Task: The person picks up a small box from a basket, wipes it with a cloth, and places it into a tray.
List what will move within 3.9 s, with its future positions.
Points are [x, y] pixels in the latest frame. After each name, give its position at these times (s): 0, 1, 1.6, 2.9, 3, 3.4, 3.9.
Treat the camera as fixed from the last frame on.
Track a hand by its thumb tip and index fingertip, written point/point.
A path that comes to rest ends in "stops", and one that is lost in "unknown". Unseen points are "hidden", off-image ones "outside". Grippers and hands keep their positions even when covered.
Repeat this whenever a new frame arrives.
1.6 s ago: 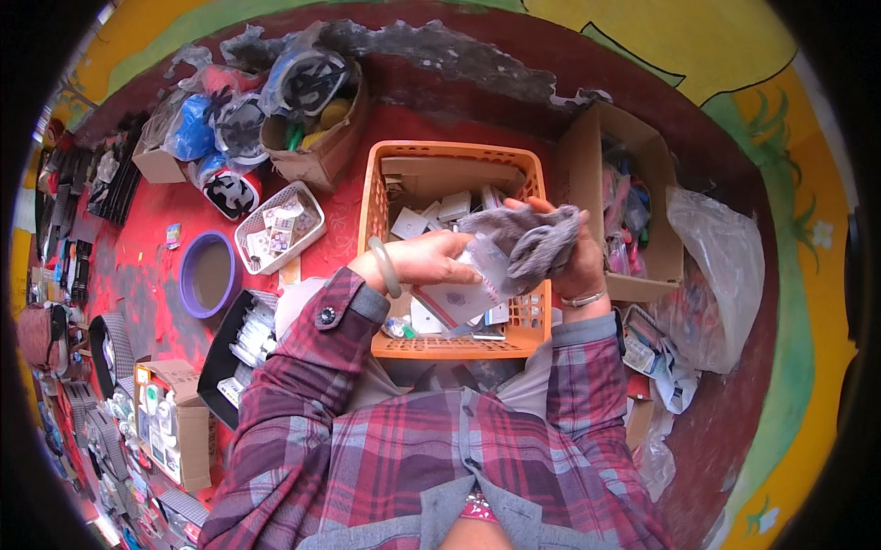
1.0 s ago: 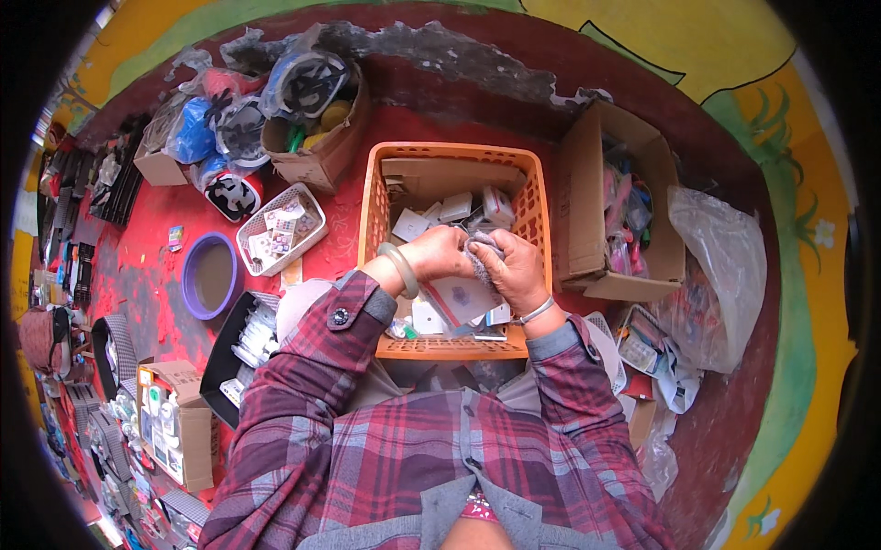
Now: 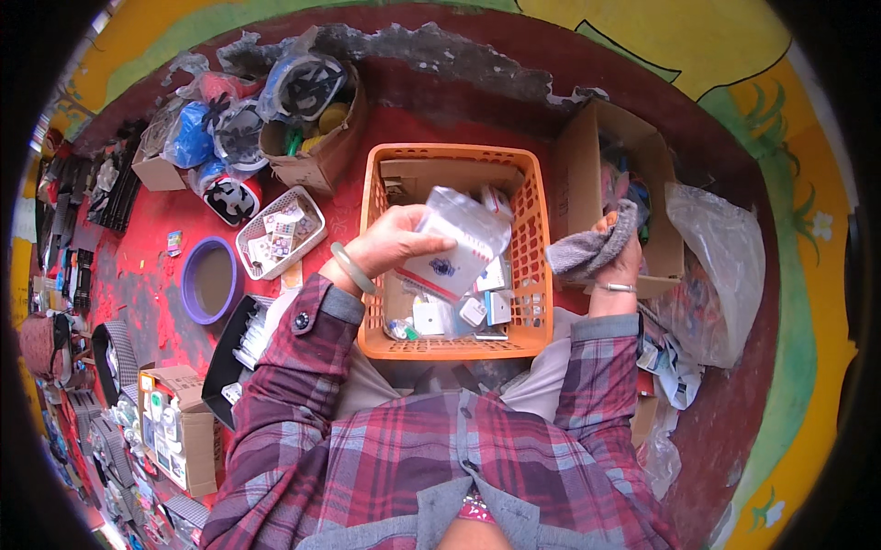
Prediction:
white box in clear zip bag: [452, 250] [483, 246] [457, 215] [448, 208] [464, 202] [483, 230] [493, 243]
grey cloth: [592, 247] [519, 243] [500, 220] [485, 232] [476, 247] [519, 232] [528, 238]
left hand: [452, 244]/[457, 231] [490, 247]/[494, 231] [444, 196]/[460, 193] [428, 194]/[442, 185] [445, 200]/[453, 186] [469, 219]/[457, 167] [493, 264]/[496, 236]
right hand: [625, 206]/[608, 213] [527, 209]/[522, 203] [527, 233]/[509, 196] [488, 223]/[475, 214] [495, 224]/[482, 216] [521, 218]/[515, 197] [518, 230]/[520, 215]

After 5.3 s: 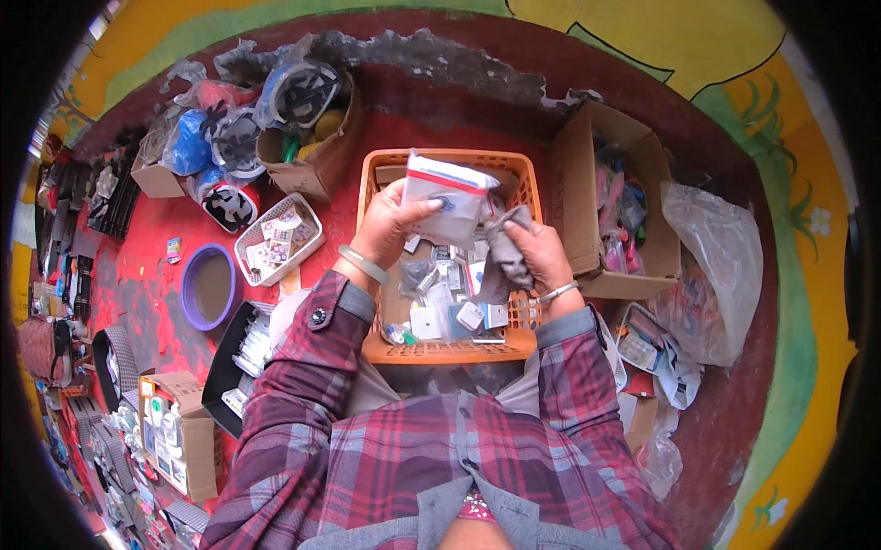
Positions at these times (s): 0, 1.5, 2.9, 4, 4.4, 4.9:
white box in clear zip bag: [445, 203] [449, 216] [470, 232] [431, 224] [450, 246] [465, 262]
grey cloth: [505, 253] [492, 210] [461, 209] [554, 213] [461, 212] [533, 228]
left hand: [438, 203]/[445, 188] [440, 206]/[456, 215] [427, 202]/[473, 203] [384, 181]/[450, 173] [435, 210]/[480, 211] [456, 217]/[495, 237]
right hand: [515, 221]/[505, 226] [451, 251]/[463, 208] [433, 268]/[439, 217] [610, 207]/[574, 185] [455, 246]/[454, 207] [571, 202]/[544, 191]

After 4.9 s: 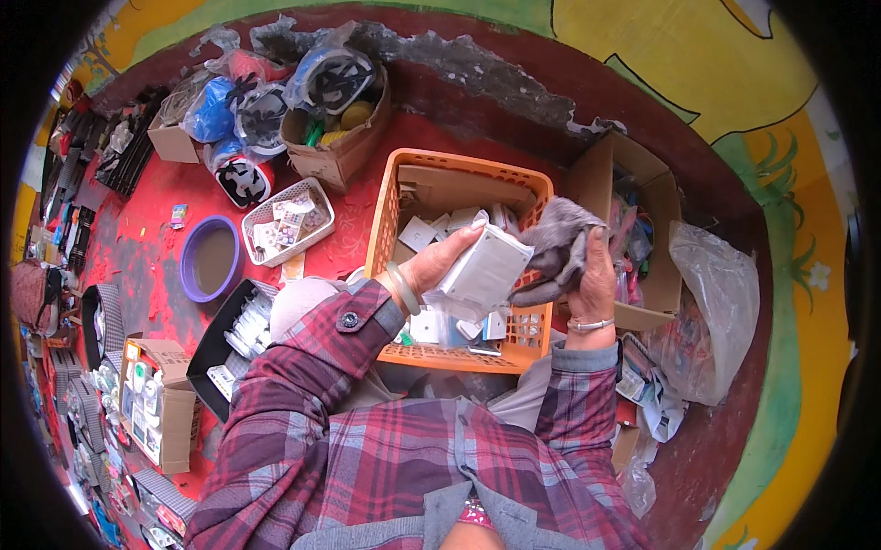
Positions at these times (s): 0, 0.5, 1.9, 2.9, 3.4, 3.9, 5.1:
white box in clear zip bag: [483, 271] [480, 303] [478, 306] [484, 301] [478, 287] [474, 301] [473, 298]
grey cloth: [553, 247] [522, 271] [546, 306] [539, 312] [550, 278] [493, 262] [484, 249]
left hand: [481, 226]/[514, 250] [491, 259]/[504, 289] [483, 267]/[498, 292] [493, 260]/[502, 267] [481, 244]/[487, 257] [479, 261]/[495, 265] [487, 257]/[496, 259]
right hand: [594, 227]/[568, 214] [518, 262]/[509, 258] [530, 277]/[529, 278] [526, 279]/[530, 285] [571, 235]/[561, 232] [495, 271]/[485, 241] [494, 255]/[486, 241]

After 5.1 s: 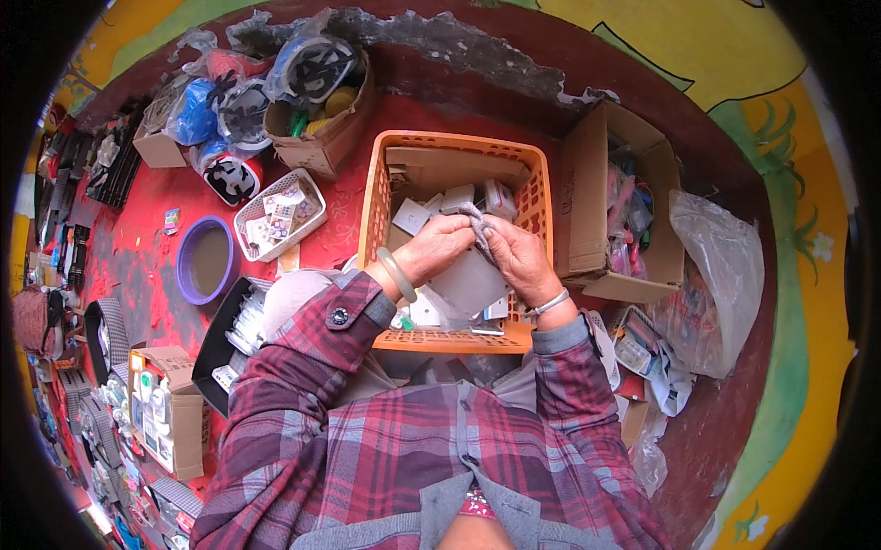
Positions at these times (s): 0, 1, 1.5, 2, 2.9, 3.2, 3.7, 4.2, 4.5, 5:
white box in clear zip bag: [468, 279] [439, 217] [458, 235] [467, 251] [438, 212] [441, 204] [453, 228] [459, 220] [474, 243] [477, 215]
grey cloth: [476, 227] [569, 248] [505, 236] [517, 245] [460, 230] [535, 245] [468, 218] [470, 216] [491, 198] [516, 215]
left hand: [479, 235]/[490, 237] [412, 165]/[430, 174] [449, 188]/[465, 191] [458, 191]/[473, 196] [406, 176]/[427, 177] [405, 172]/[429, 169] [434, 193]/[453, 191] [438, 190]/[458, 187] [451, 200]/[470, 199] [440, 182]/[463, 177]
right hand: [486, 233]/[477, 218] [574, 222]/[561, 229] [501, 226]/[499, 222] [524, 214]/[511, 211] [479, 251]/[469, 213] [560, 222]/[545, 204] [462, 240]/[469, 204] [475, 232]/[475, 203] [494, 214]/[499, 184] [530, 203]/[530, 187]

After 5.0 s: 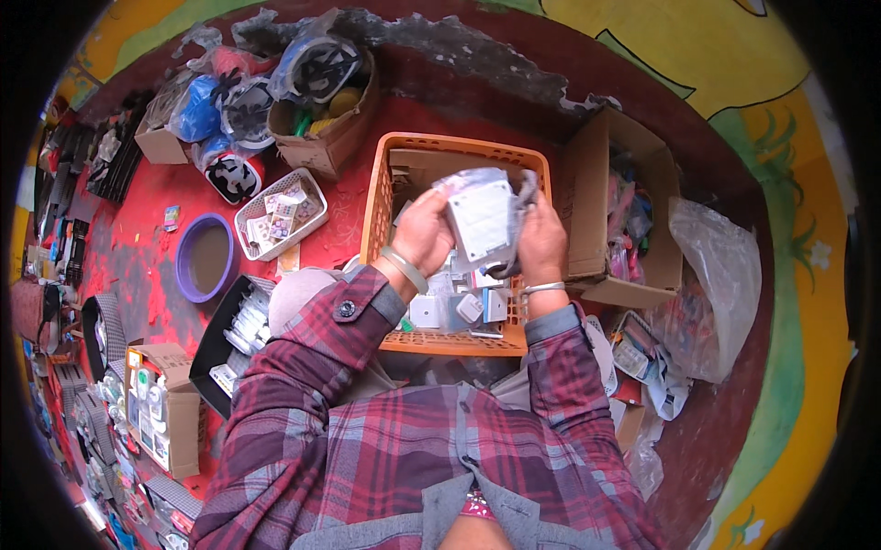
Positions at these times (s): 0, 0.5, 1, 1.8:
white box in clear zip bag: [482, 219] [478, 190] [489, 247] [483, 266]
grey cloth: [520, 220] [486, 251] [532, 244] [584, 233]
left hand: [447, 185]/[469, 180] [431, 174]/[449, 159] [487, 229]/[486, 199] [490, 251]/[497, 241]
right hand: [534, 208]/[535, 192] [519, 209]/[509, 196] [531, 220]/[527, 204] [593, 209]/[587, 192]

